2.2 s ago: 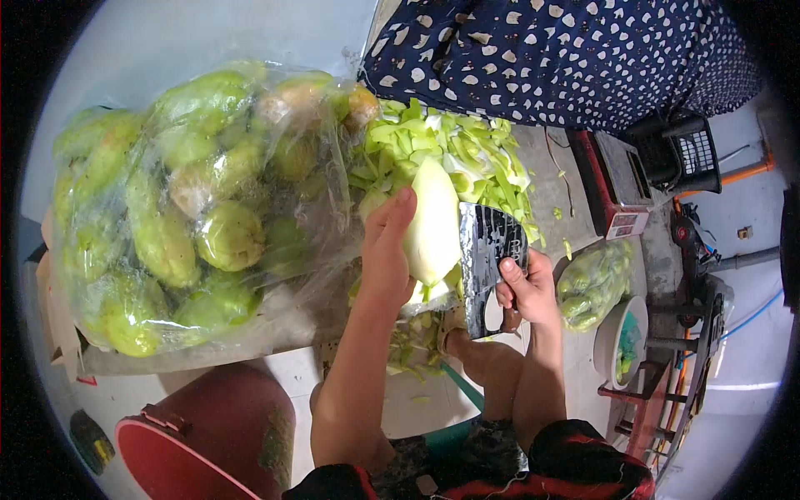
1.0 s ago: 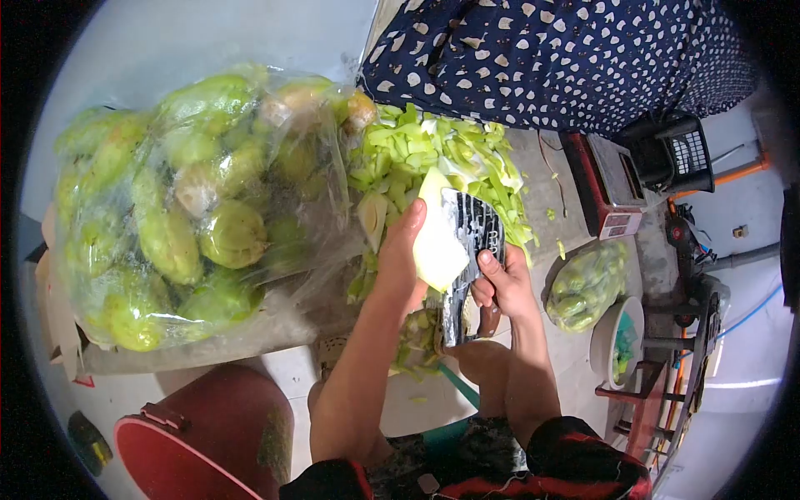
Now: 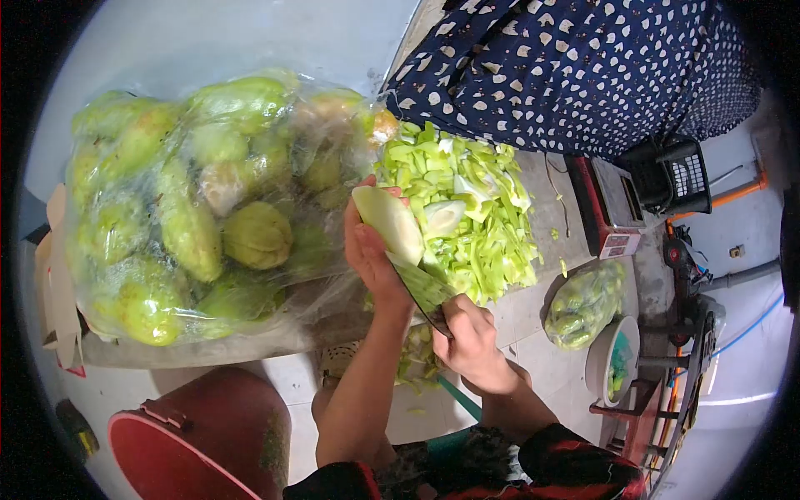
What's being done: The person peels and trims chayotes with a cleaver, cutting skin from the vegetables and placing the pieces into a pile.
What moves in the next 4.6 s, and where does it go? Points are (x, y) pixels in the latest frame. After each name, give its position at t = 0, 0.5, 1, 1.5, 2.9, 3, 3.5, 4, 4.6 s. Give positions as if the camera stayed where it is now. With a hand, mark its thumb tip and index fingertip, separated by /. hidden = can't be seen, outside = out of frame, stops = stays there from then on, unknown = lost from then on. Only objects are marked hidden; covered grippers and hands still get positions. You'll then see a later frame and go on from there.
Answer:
cleaver with dark patterned blade: (422, 290) (429, 277) (429, 265) (432, 271) (424, 288) (420, 287) (422, 286) (423, 284) (434, 281)
peeled pale chayote half: (390, 224) (408, 225) (420, 229) (425, 231) (384, 221) (381, 221) (389, 220) (393, 220) (418, 228)
left hand: (352, 223)/(372, 183) (376, 224)/(384, 188) (392, 225)/(400, 194) (403, 230)/(408, 195) (349, 228)/(360, 177) (344, 227)/(360, 179) (355, 225)/(370, 179) (361, 226)/(378, 182) (390, 224)/(403, 193)

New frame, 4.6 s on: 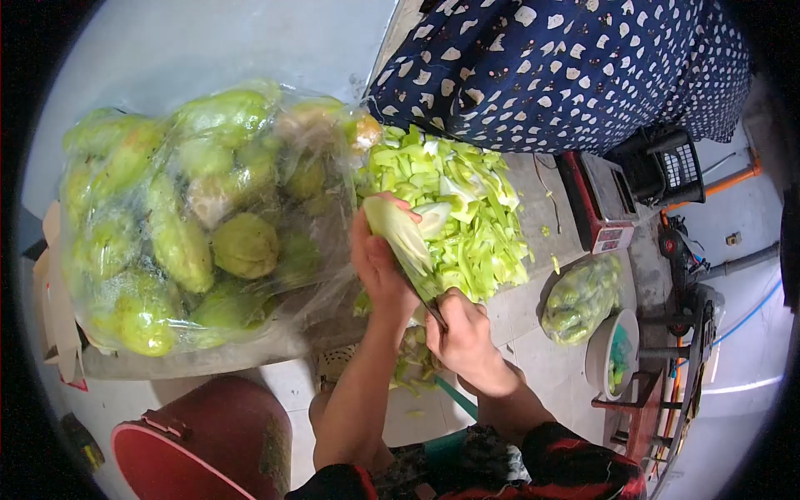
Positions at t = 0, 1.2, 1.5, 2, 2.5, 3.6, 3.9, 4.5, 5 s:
cleaver with dark patterned blade: (419, 285) (450, 257) (462, 257) (472, 244) (479, 234) (472, 263) stops
peeled pale chayote half: (398, 234) (409, 232) (418, 236) (419, 231) (404, 232) (407, 244) (409, 244) (422, 250) (426, 251)
left hand: (370, 231)/(383, 199) (419, 233)/(418, 202) (432, 235)/(434, 203) (411, 220)/(419, 195) (369, 207)/(404, 190) (377, 212)/(424, 206) (378, 214)/(426, 205) (401, 225)/(433, 221) (410, 225)/(438, 223)
right hand: (432, 317)/(440, 310) (453, 285)/(466, 284) (467, 280)/(477, 278) (464, 262)/(471, 262) (483, 251)/(490, 254) (486, 271)/(486, 280) stops

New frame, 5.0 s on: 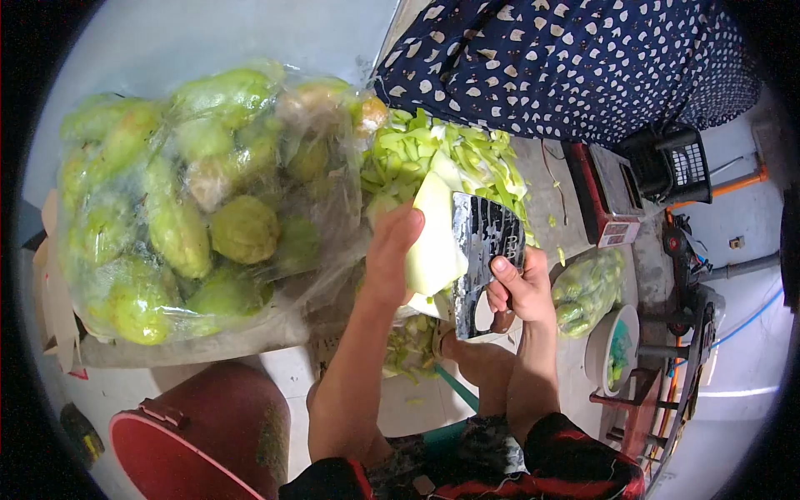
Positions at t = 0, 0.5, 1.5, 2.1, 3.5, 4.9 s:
cleaver with dark patterned blade: (482, 249) (483, 244) (473, 240) (507, 215) (415, 273) (472, 245)
peeled pale chayote half: (434, 237) (442, 250) (441, 240) (412, 218) (383, 214) (420, 216)
left hand: (417, 209)/(447, 208) (433, 214)/(457, 221) (437, 206)/(428, 184) (406, 193)/(409, 166) (343, 220)/(367, 172) (437, 227)/(418, 191)
right hand: (496, 259)/(495, 272) (494, 251)/(491, 267) (479, 254)/(480, 270) (505, 232)/(510, 234) (440, 316)/(443, 305) (487, 266)/(499, 272)

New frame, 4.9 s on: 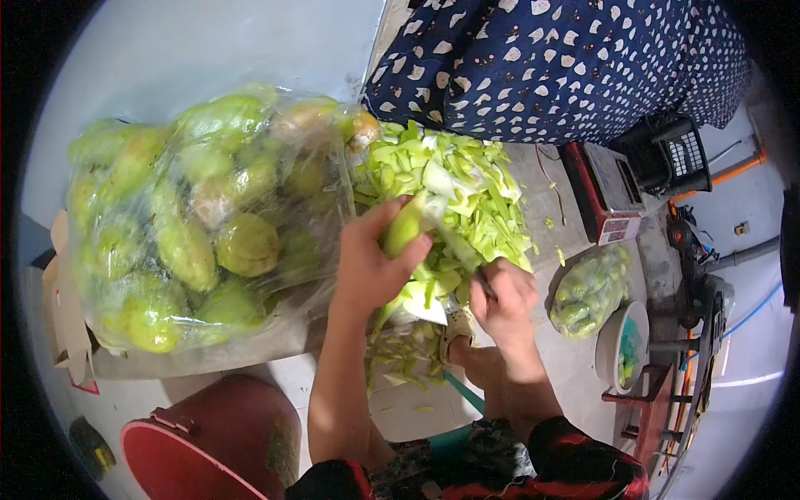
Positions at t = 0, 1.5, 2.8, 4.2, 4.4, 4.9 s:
cleaver with dark patterned blade: (460, 250) (542, 239) (535, 237) (504, 279) (483, 295) (507, 256)
yellow-green chayote with orange patch: (306, 121) (306, 121) (306, 121) (450, 252) (444, 250) (409, 239)
left hand: (424, 235)/(406, 202) (241, 479)/(239, 471) (279, 172)/(285, 138) (478, 284)/(452, 234) (467, 289)/(447, 230) (367, 224)/(426, 216)
right hand: (476, 269)/(487, 275) (556, 233)/(555, 238) (562, 231)/(553, 236) (511, 310)/(524, 305) (505, 335)/(518, 319) (514, 279)/(520, 278)

